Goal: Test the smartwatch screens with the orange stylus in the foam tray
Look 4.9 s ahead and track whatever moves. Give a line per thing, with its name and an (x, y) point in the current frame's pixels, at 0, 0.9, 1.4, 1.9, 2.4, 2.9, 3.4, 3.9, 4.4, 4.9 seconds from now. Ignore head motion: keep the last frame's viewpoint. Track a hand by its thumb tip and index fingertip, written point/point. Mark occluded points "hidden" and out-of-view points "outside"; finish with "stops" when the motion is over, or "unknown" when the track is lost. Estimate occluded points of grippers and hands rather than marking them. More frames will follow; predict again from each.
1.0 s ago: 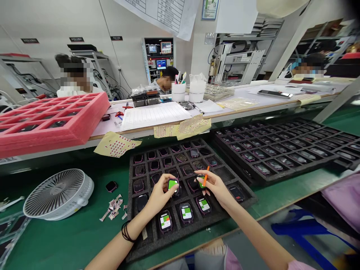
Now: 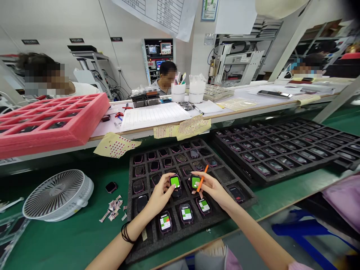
left hand: (175, 184)/(175, 176) (179, 191)/(180, 182) (177, 188)/(177, 177) (179, 188)/(177, 178) (179, 189)/(176, 177) (178, 188)/(176, 178) (178, 190)/(175, 177) (179, 192)/(176, 178) (180, 194)/(179, 179) (181, 197)/(181, 182)

